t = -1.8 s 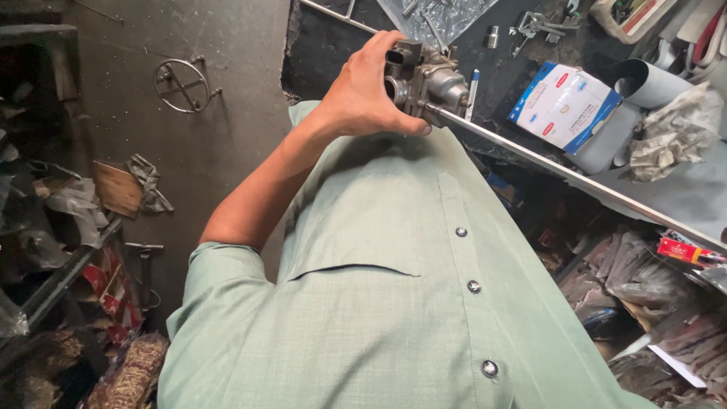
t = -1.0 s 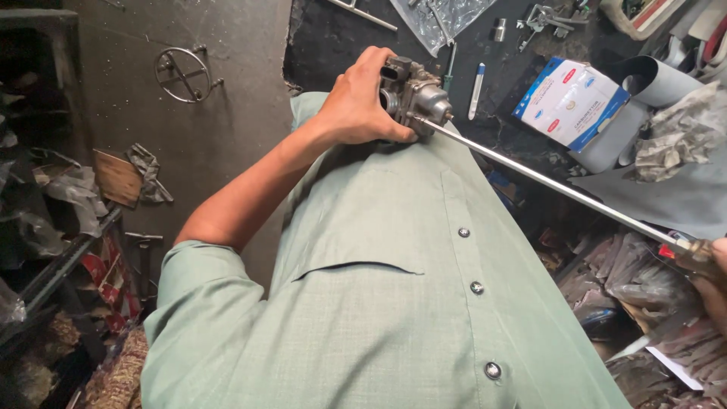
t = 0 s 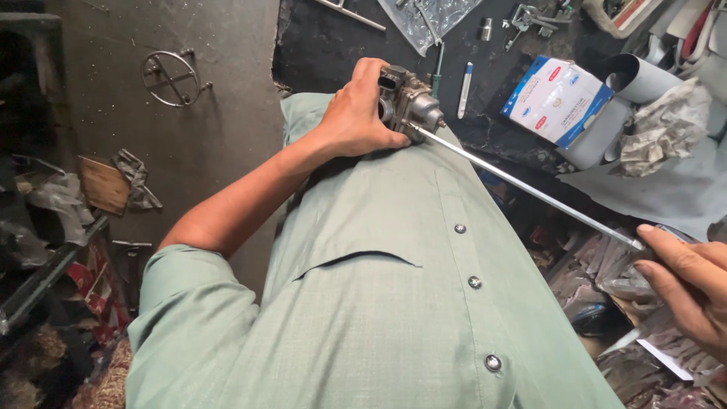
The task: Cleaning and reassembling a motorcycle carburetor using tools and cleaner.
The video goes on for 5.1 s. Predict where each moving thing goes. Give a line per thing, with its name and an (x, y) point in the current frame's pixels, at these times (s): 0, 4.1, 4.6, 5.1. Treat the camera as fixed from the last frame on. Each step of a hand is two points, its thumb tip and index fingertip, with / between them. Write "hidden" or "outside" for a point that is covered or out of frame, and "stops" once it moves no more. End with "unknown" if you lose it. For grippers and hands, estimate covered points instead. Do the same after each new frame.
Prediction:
metal carburetor: (408, 102) (415, 88) (405, 89) (389, 95)
long screwdriver: (565, 208) hidden (574, 207) (542, 197)
left hand: (406, 139)/(388, 71) (421, 129)/(396, 59) (411, 126)/(387, 62) (393, 126)/(374, 67)

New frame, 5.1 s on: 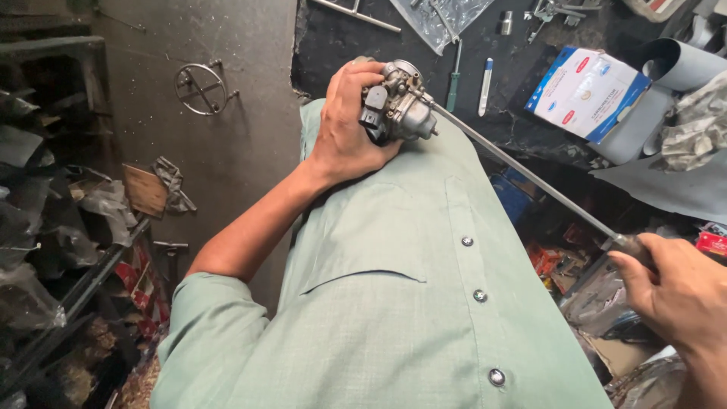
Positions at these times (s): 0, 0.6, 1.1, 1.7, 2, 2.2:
metal carburetor: (396, 103) (398, 108) (400, 109) (414, 90) (429, 117) (433, 130)
long screwdriver: (562, 199) (545, 201) (541, 205) (686, 185) (658, 189) (640, 191)
left hand: (402, 133)/(380, 77) (398, 135)/(385, 79) (397, 138)/(388, 83) (407, 118)/(420, 80) (424, 97)/(442, 101) (455, 103)/(445, 117)
right hand: (614, 254)/(639, 245) (596, 253)/(609, 242) (588, 248)/(593, 244) (683, 263)/(685, 258) unknown

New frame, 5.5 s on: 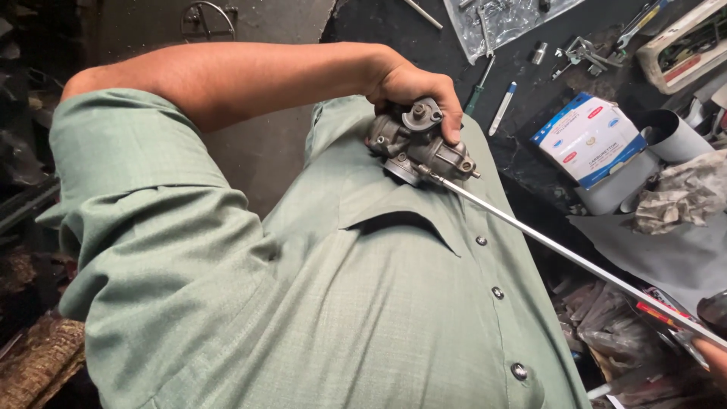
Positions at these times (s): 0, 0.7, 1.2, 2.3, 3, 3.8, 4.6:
metal carburetor: (418, 142) (481, 96) (533, 103) (585, 83) (588, 100) (569, 64) (575, 78)
left hand: (455, 136)/(442, 149) (478, 81)/(498, 92) (511, 82)/(526, 57) (548, 126)/(568, 42) (575, 32)/(603, 100) (545, 34)/(536, 39) (544, 111)/(529, 36)

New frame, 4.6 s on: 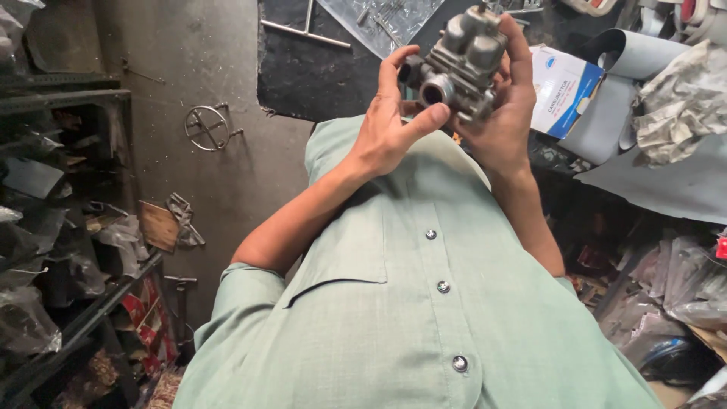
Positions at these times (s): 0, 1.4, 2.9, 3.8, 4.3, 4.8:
metal carburetor: (460, 66) (435, 83) (422, 78) (335, 10) (327, 1) outside
left hand: (440, 112)/(411, 46) (369, 37)/(441, 35) (385, 36)/outside (319, 15)/(330, 2) (311, 6)/(321, 3) (324, 5)/outside
right hand: (429, 110)/(507, 18) (406, 159)/(483, 71) (433, 101)/(454, 61) (422, 20)/(424, 14) outside outside

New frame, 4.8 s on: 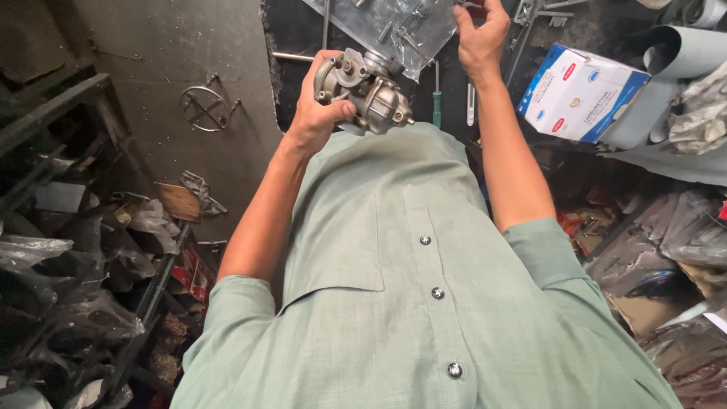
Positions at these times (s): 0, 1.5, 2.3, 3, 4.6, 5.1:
metal carburetor: (363, 92) (417, 49) (417, 48) (461, 74) stops
small metal carburetor part: (470, 6) (478, 15) (470, 8) (501, 29) (601, 229) hidden
dirty white rag: (699, 114) (699, 114) (699, 114) (699, 114) outside (516, 115)
left hand: (354, 109)/(349, 62) (411, 70)/(409, 6) (394, 70)/(405, 7) (468, 71)/(470, 41) (592, 230)/(591, 233) (572, 260)/(554, 254)
right hand: (457, 5)/outside (469, 15)/(470, 9) outside (506, 34)/(507, 20) outside (570, 235)/(590, 236)

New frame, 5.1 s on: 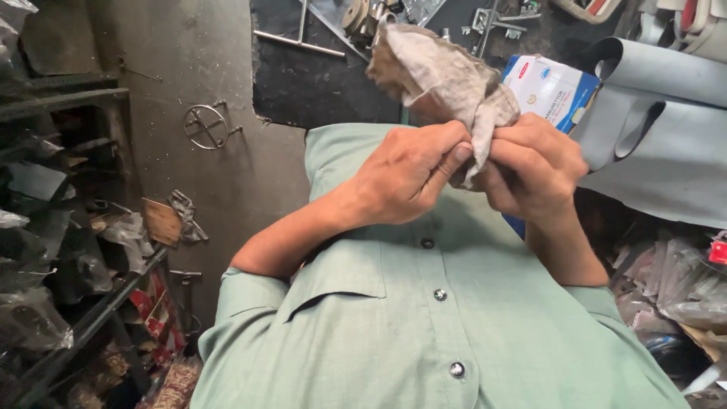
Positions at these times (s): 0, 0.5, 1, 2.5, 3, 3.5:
small metal carburetor part: hidden hidden hidden (458, 145) (448, 138) (438, 132)
dirty white rag: (449, 89) (431, 102) (426, 125) (447, 117) (441, 84) (406, 171)
left hand: (469, 151)/(458, 155) (446, 143)/(439, 137) (442, 137)/(433, 135) (443, 133)/(435, 170) (451, 151)/(445, 129) (434, 142)/(441, 120)
right hand: (476, 146)/(489, 139) (455, 144)/(461, 141) (455, 132)/(454, 139) (479, 160)/(469, 145) (473, 132)/(442, 128) (456, 130)/(430, 137)

